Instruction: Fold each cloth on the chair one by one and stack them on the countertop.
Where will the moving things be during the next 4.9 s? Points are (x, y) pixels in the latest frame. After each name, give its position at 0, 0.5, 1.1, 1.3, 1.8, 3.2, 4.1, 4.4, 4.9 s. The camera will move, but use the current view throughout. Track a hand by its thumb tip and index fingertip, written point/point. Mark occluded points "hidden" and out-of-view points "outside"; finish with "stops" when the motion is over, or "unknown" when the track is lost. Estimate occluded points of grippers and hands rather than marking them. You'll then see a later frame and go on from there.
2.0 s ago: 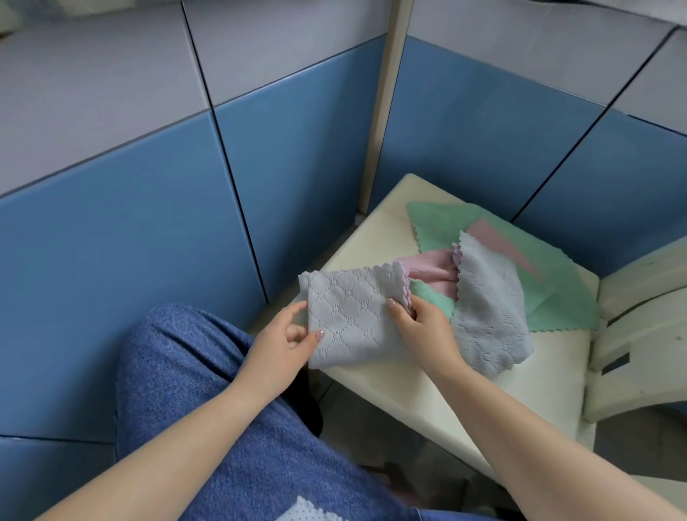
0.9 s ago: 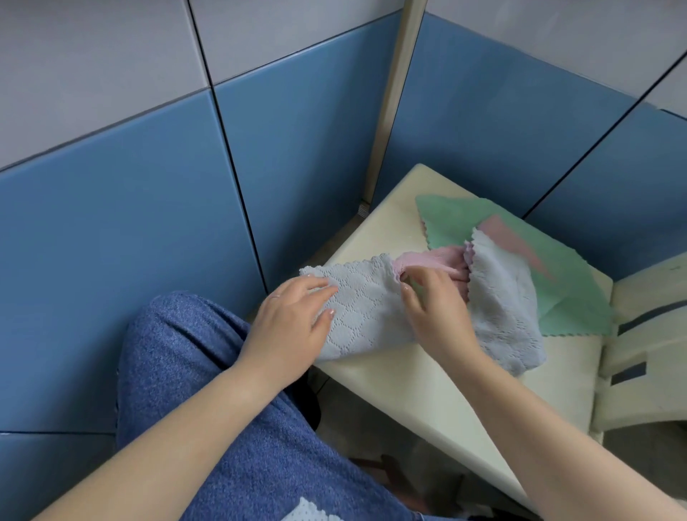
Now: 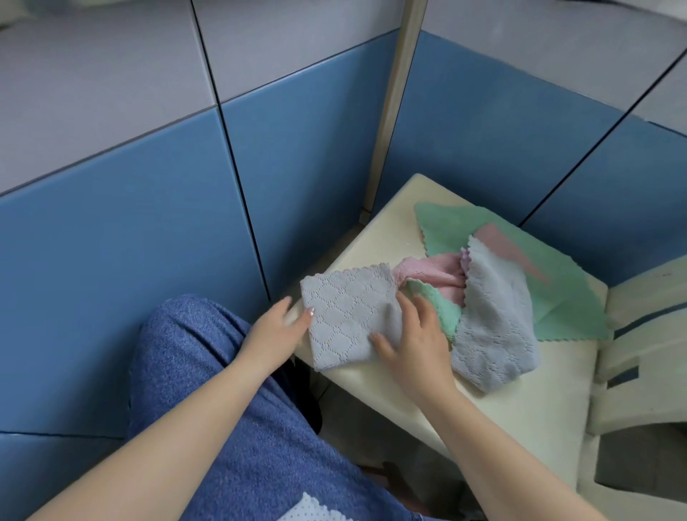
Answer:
gray textured cloth: (352, 316) (316, 310) (215, 105) outside hidden outside hidden hidden hidden
left hand: (311, 307)/(291, 293) (281, 292)/(280, 289) (135, 98)/(119, 58) outside unknown
right hand: (373, 330)/(399, 289) (348, 319)/(355, 305) (281, 115)/(270, 87) outside unknown

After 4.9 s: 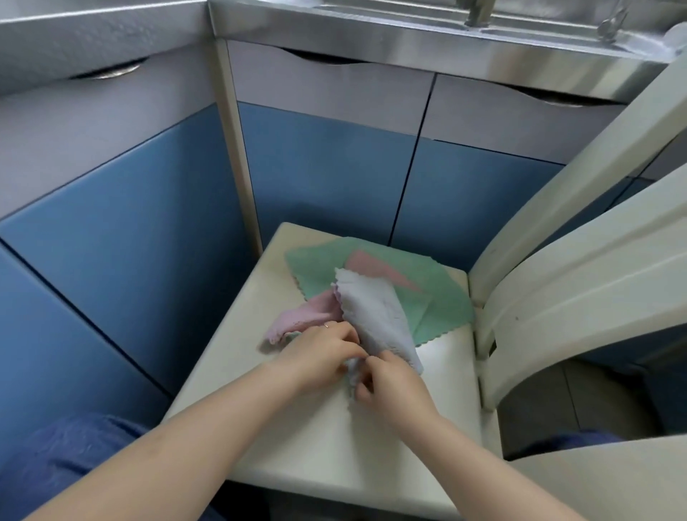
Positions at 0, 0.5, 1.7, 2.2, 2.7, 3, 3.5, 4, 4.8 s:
purple and gray cloth: (376, 328) (383, 326) (347, 192) (303, 234) (321, 457) (322, 441) (323, 424) stops
left hand: (346, 362)/(370, 355) (372, 335)/(369, 343) (220, 86)/(241, 84) (152, 176)/(184, 172) (228, 425)/(238, 440) (228, 399)/(223, 420) (240, 376)/(217, 399) (233, 369)/(224, 352) (291, 422)/(261, 390)
right hand: (361, 378)/(359, 376) (399, 339)/(401, 350) (498, 121)/(494, 126) (441, 210)/(430, 208) (421, 423)/(418, 430) (414, 381)/(413, 386) (404, 365)/(410, 373) (409, 363)/(416, 347) (359, 427)/(368, 374)

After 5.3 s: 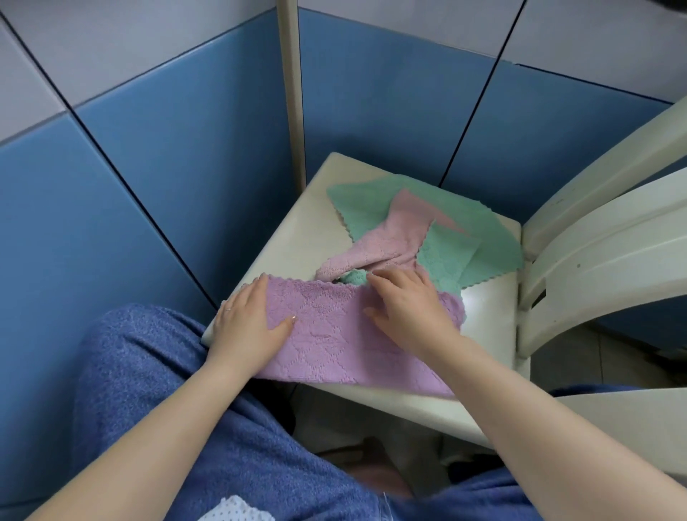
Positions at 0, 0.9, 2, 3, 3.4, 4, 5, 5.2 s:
purple and gray cloth: (341, 333) (358, 269) (370, 296) (376, 253) (376, 256) stops
left hand: (292, 313)/(264, 269) (303, 266)/(280, 255) (331, 304)/(353, 287) (347, 248)/(345, 259) (347, 243)/(345, 259) (346, 249)/(342, 263) stops
right hand: (367, 306)/(366, 274) (379, 216)/(383, 229) (414, 299)/(399, 294) (415, 254)/(421, 265) (410, 244)/(418, 272) (413, 240)/(411, 239) (410, 218)/(418, 225) (409, 225)/(418, 228)

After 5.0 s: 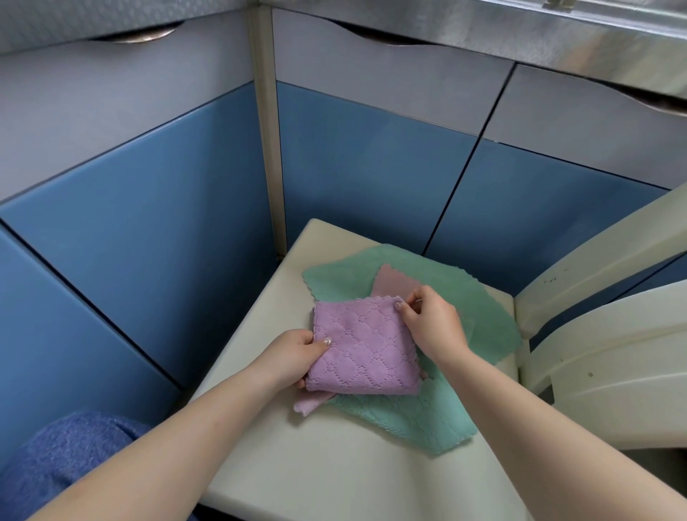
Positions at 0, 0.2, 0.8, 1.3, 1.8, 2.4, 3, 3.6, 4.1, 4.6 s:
purple and gray cloth: (364, 346) (363, 348) (362, 340) (365, 348) (357, 347) (353, 316) hidden hidden hidden hidden
left hand: (329, 339)/(320, 356) (329, 339)/(321, 357) (357, 344)/(363, 305) (359, 336)/(330, 301) (318, 336)/(318, 322) (298, 298)/(305, 277) outside unknown
right hand: (397, 299)/(407, 307) (396, 306)/(406, 309) (345, 365)/(355, 313) (364, 348)/(394, 312) (394, 336)/(391, 322) (403, 301)/(389, 282) (217, 100)/(173, 52) unknown

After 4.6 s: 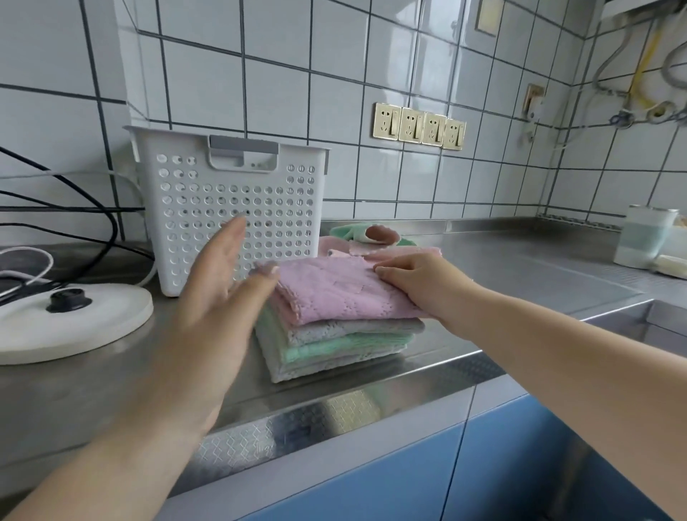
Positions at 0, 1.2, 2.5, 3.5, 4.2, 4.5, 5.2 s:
purple and gray cloth: (346, 288) (382, 315) hidden hidden hidden hidden hidden
left hand: (263, 252)/(244, 199) (579, 355)/(567, 337) outside outside outside outside outside
right hand: (372, 265)/(362, 268) (598, 327)/(583, 324) outside outside outside unknown

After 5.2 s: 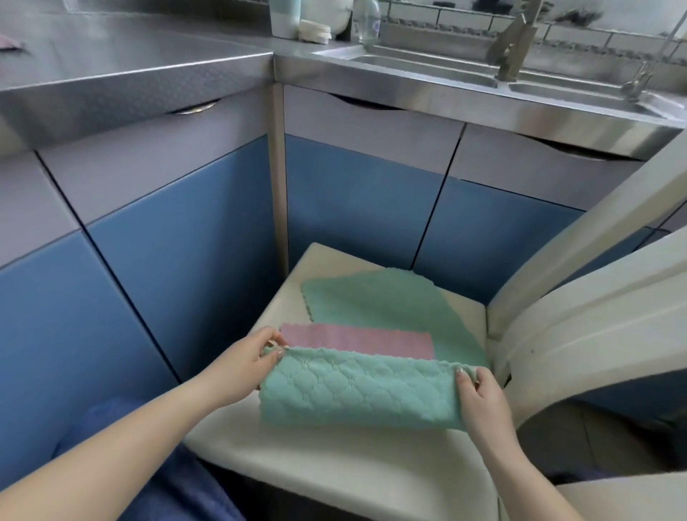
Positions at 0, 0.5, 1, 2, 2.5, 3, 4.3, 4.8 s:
green and pink cloth: (363, 381) (361, 371) (361, 366) (358, 365) (352, 365) (344, 365) (385, 319) (365, 392)
left hand: (282, 347)/(288, 349) (284, 320)/(287, 306) (287, 317)/(282, 304) (350, 361)/(343, 325) (314, 351)/(302, 316) (298, 338)/(293, 315) (349, 298)/(363, 295) (333, 369)/(340, 379)
right hand: (460, 369)/(460, 386) (441, 336)/(440, 351) (435, 330)/(437, 340) (366, 367)/(375, 333) (391, 365)/(403, 332) (354, 342)/(359, 315) (412, 267)/(412, 269) (412, 374)/(424, 360)

